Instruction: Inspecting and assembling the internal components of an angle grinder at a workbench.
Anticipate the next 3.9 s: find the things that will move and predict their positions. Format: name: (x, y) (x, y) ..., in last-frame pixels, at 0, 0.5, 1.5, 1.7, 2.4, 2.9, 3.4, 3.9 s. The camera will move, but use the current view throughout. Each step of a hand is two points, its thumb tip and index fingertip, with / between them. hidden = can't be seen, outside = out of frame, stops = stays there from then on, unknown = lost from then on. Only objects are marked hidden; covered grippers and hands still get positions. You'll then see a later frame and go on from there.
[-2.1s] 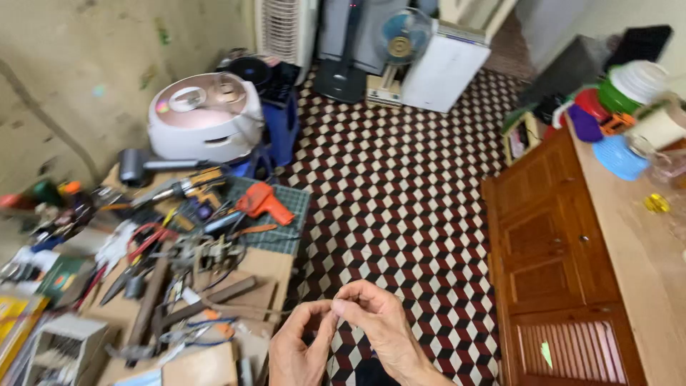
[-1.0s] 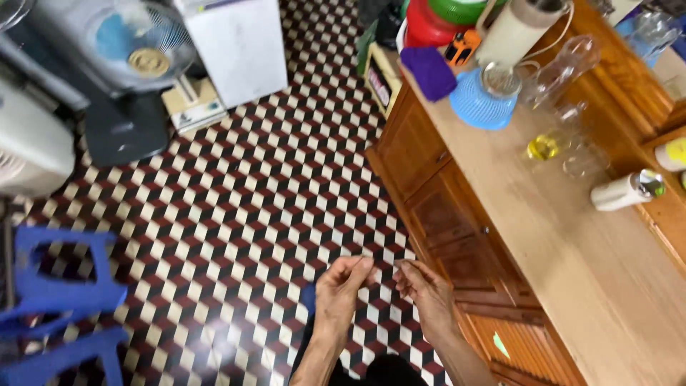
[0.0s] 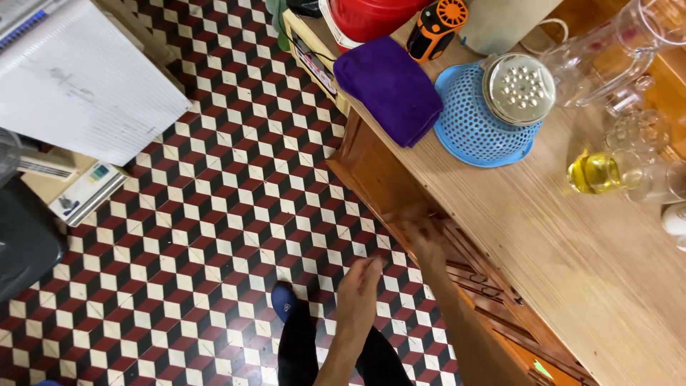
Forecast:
red angle grinder with black cord: hidden hidden hidden hidden (380, 162) (385, 231) (291, 345) outside
wooden cabinet door: (384, 184) (376, 166) (338, 148) stops
small metal pin: hidden hidden (351, 201) (347, 196) (339, 210) hidden hidden hidden
left hand: (378, 262)/(382, 263) (409, 232)/(399, 229) (353, 205)/(349, 206) (348, 200)/(344, 197) (339, 213)/(342, 215) (334, 249)/(347, 249) (263, 332)/(287, 319) outside
right hand: (413, 243)/(410, 226) (331, 243)/(343, 219) (386, 178)/(388, 177) (385, 148)/(399, 145) (386, 149)/(390, 142) (395, 247)/(402, 246) (347, 357)/(350, 341) (270, 190)/(280, 184)

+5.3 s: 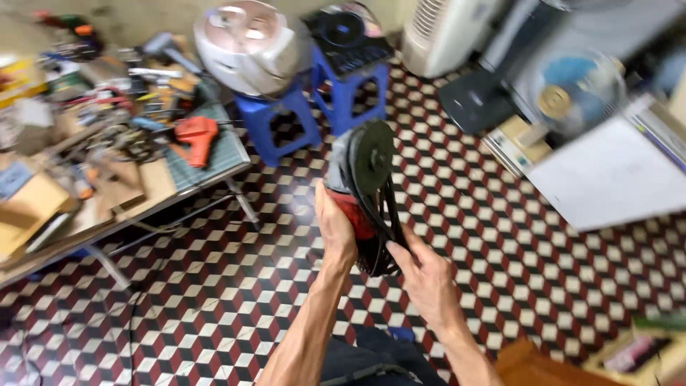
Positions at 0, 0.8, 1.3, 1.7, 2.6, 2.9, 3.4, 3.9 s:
red angle grinder with black cord: (357, 204) (168, 279) (84, 233) (50, 205) (10, 197) (35, 216) (71, 209) (67, 196)
left hand: (317, 189)/(321, 175) (119, 275)/(146, 265) (31, 238)/(58, 219) outside/(18, 188) outside outside/(6, 195) (21, 206)/(46, 200) (32, 197)/(43, 183)
right hand: (392, 248)/(400, 225) (235, 186)/(224, 198) (108, 205)/(108, 210) (102, 193)/(103, 196) (12, 171)/(21, 177) (32, 152)/(38, 158) (109, 140)/(116, 164) (77, 174)/(93, 172)

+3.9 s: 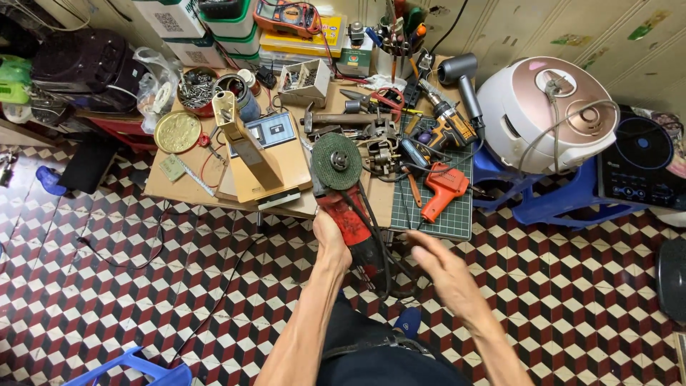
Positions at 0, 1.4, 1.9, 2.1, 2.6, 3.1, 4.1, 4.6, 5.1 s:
red angle grinder with black cord: (347, 218) (337, 184) (339, 153) (337, 149) (332, 143) stops
left hand: (324, 202)/(341, 195) (323, 174)/(336, 170) (320, 136)/(322, 143) (313, 132)/(313, 142) (399, 201)/(401, 211) (305, 196)/(310, 190) (360, 199)/(362, 200) unknown

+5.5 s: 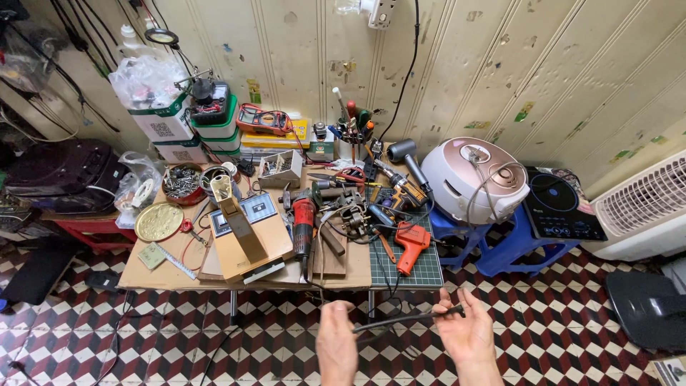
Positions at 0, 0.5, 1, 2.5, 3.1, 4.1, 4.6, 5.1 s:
small metal pin: hidden hidden hidden (305, 264) (261, 266) hidden hidden hidden
right hand: (467, 291)/(456, 288) (520, 324)/(512, 323) (535, 236)/(527, 240) (376, 182)/(380, 184) (325, 198)/(329, 193) (304, 226)/(308, 229) (270, 221)/(279, 224) (265, 225)/(274, 231)

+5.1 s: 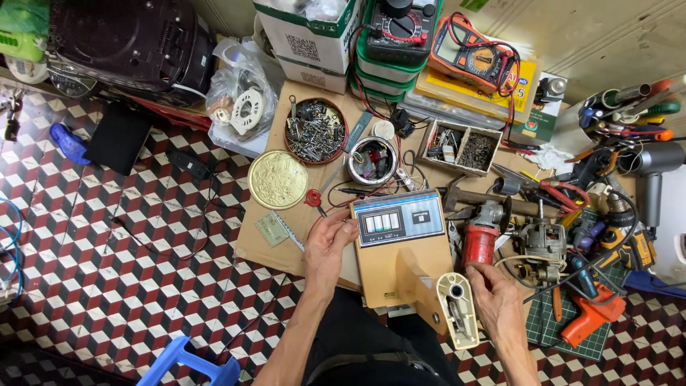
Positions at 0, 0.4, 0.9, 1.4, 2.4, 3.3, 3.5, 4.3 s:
small metal pin: hidden hidden hidden (403, 229) (488, 272) (520, 261) (523, 260) (519, 267)
left hand: (348, 226)/(348, 213) (353, 229)/(352, 215) (385, 221)/(384, 218) (407, 230)/(403, 217) (486, 276)/(477, 270) (523, 270)/(513, 255) (524, 268)/(515, 254) (524, 275)/(515, 270)
right hand: (471, 271)/(471, 267) (470, 279)/(471, 274) (505, 308)/(502, 303) (650, 225)/(636, 220) (651, 136)/(644, 128) (644, 159)/(631, 156) (627, 184)/(615, 191) (626, 193)/(611, 200)

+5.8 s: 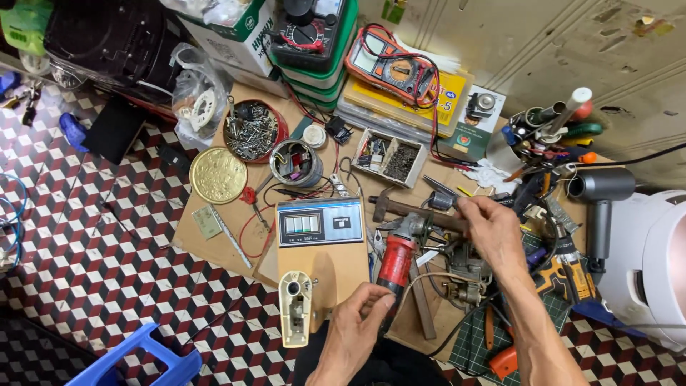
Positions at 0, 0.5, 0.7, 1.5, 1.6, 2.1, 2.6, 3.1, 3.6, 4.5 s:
red angle grinder with black cord: (396, 264) (396, 264) (396, 264) (396, 264) (396, 264) (396, 264) (403, 252) (418, 260) (505, 372) outside
round grey tin of small parts: (295, 164) (295, 164) (295, 164) (302, 157) (295, 155) (291, 149) stops
left hand: (388, 299)/(386, 298) (290, 345)/(288, 342) (253, 311)/(251, 312) (233, 279)/(234, 281) (231, 265)/(236, 263) (254, 226)/(261, 224) (260, 224)/(264, 212) (272, 285)/(279, 278) (413, 349)/(419, 345) outside/(123, 382)
right hand: (463, 200)/(457, 212) (342, 180)/(347, 180) (306, 160)/(319, 151) (316, 157)/(317, 164) (305, 153)/(308, 159) (336, 183)/(343, 173) (398, 251)/(421, 251) (401, 250)/(417, 253) (492, 362)/(519, 344) outside

